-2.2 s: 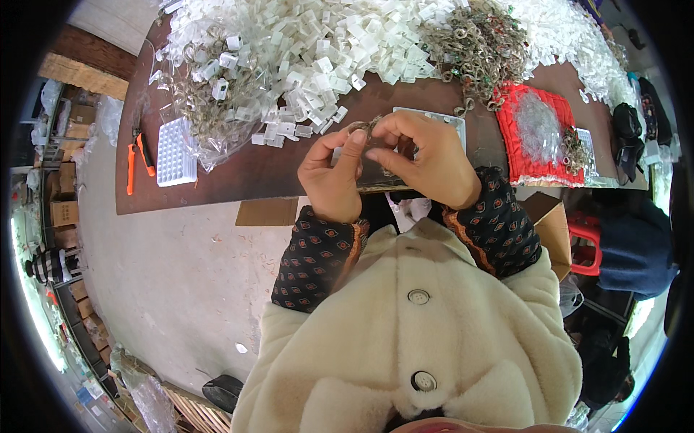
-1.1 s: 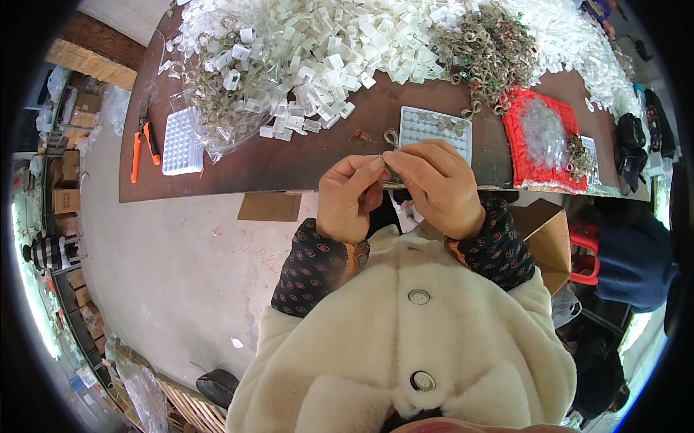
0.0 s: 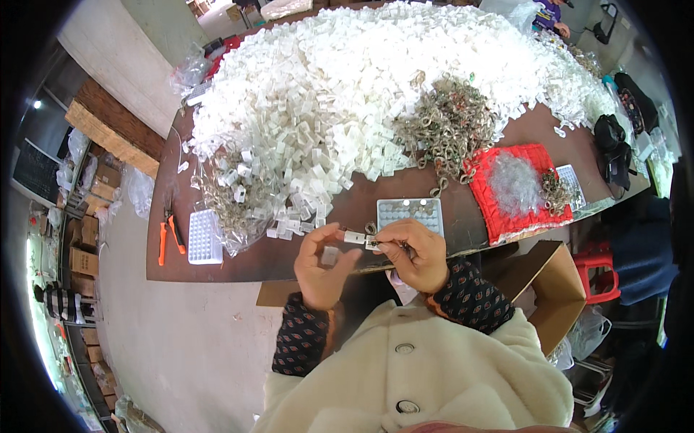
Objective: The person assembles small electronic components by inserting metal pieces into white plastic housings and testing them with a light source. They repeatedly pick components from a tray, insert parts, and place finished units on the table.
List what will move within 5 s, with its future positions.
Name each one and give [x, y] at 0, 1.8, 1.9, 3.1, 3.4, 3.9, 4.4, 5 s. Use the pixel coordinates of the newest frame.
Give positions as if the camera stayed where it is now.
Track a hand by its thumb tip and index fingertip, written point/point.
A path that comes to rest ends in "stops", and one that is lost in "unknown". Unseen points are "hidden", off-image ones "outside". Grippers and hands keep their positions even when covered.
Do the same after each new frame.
white plastic battery case: [362, 240] [346, 261] [346, 261] [360, 240] stops
coiled LED wire string with circuit board: [403, 249] [394, 276] [395, 276] [379, 267] [380, 267] [372, 272] [378, 282] [377, 268]
silver button battery: hidden hidden hidden [406, 202] [398, 206] [362, 243] hidden hidden
left hand: [356, 245]/[345, 233] [354, 275]/[341, 267] [356, 275]/[341, 267] [356, 253]/[358, 247] [355, 249]/[359, 245] [355, 255]/[355, 245] [359, 257]/[361, 249] [352, 247]/[358, 240]
right hand: [381, 245]/[379, 237] [375, 279]/[369, 268] [376, 276]/[373, 268] [414, 213]/[411, 206] [407, 209]/[403, 202] [380, 244]/[373, 237] [381, 264]/[364, 247] [401, 208]/[401, 203]

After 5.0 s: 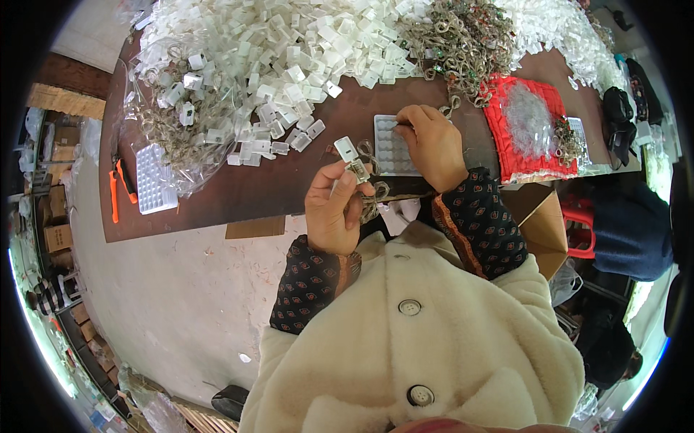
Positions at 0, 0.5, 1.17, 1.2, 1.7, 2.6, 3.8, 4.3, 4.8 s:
white plastic battery case: [351, 158] [356, 169] [374, 194] [375, 194] [378, 206] [371, 199] [423, 195] [424, 195] [416, 194]
coiled LED wire string with circuit board: [373, 201] [376, 222] [369, 247] [369, 248] [377, 248] [375, 240] [423, 227] [421, 228] [413, 225]
silver button battery: [395, 123] [354, 185] hidden hidden hidden hidden hidden hidden hidden
left hand: [341, 174]/[349, 165] [348, 191]/[352, 179] [357, 201]/[363, 196] [357, 202]/[365, 197] [350, 208]/[365, 188] [344, 199]/[379, 187] [412, 184]/[420, 195] [410, 191]/[416, 192] [402, 189]/[409, 179]
right hand: [401, 126]/[402, 119] [384, 191]/[365, 176] [384, 182]/[375, 171] [384, 185]/[377, 172] [387, 213]/[382, 194] [399, 223]/[390, 211] [510, 143]/[512, 141] [520, 138]/[522, 131] [526, 133]/[526, 124]

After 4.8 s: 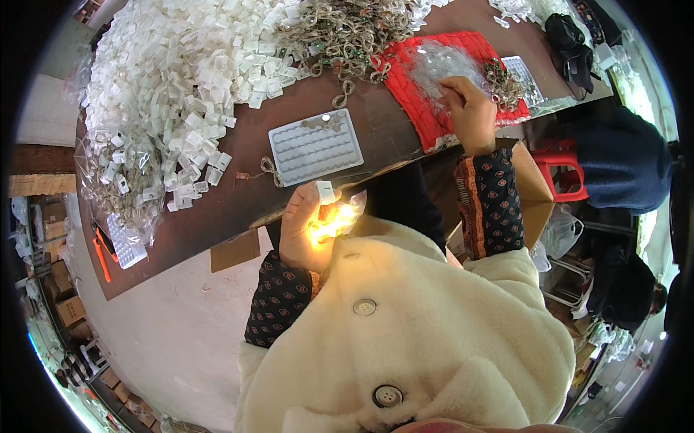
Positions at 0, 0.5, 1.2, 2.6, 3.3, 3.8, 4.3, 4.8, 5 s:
white plastic battery case: [325, 193] [341, 177] [334, 172] [271, 233] [231, 238] [237, 223] [244, 207] [278, 235] [252, 229]
coiled LED wire string with circuit board: [331, 224] [348, 207] [339, 203] [281, 259] [253, 246] [264, 249] [275, 251] [288, 254] [288, 254]
coiled LED wire string with circuit board: [268, 167] [268, 167] [268, 167] [268, 167] [256, 209] [277, 184] [291, 206] [309, 219] [307, 222]
white plastic battery case: hidden hidden hidden hidden hidden [211, 184] [261, 177] [270, 194] [258, 199]
left hand: [307, 193]/[316, 180] [330, 187]/[333, 178] [323, 173]/[329, 169] [258, 231]/[263, 221] [239, 221]/[237, 215] [222, 188]/[212, 180] [253, 189]/[245, 183] [273, 210]/[271, 197] [266, 219]/[259, 210]
right hand: [446, 90]/[443, 81] [455, 90]/[454, 80] [462, 76]/[461, 69] [280, 209]/[272, 202] [253, 217]/[237, 210] [277, 186]/[260, 183] [280, 196]/[270, 186] [291, 201]/[280, 188] [291, 202]/[280, 194]

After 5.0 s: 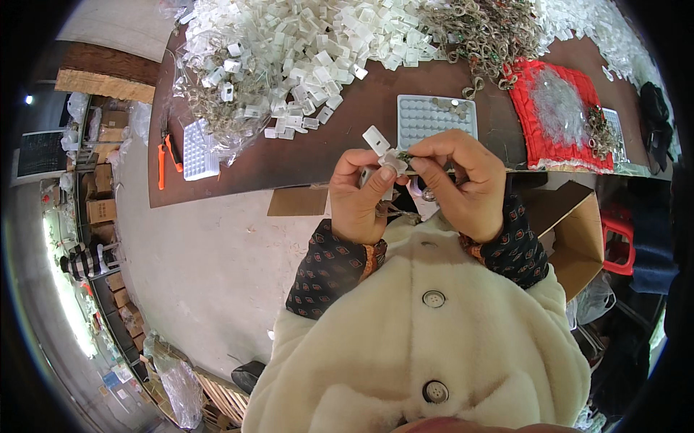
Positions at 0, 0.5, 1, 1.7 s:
white plastic battery case: [367, 176] [364, 188] [354, 193] [355, 196]
coiled LED wire string with circuit board: [424, 188] [420, 203] [428, 201] [414, 202]
white plastic battery case: [384, 149] [378, 161] [366, 165] [368, 167]
left hand: [387, 172]/[379, 161] [390, 182]/[370, 170] [378, 186]/[357, 176] [380, 185]/[358, 175]
right hand: [419, 163]/[415, 152] [410, 176]/[408, 165] [399, 193]/[390, 177] [400, 181]/[403, 164]

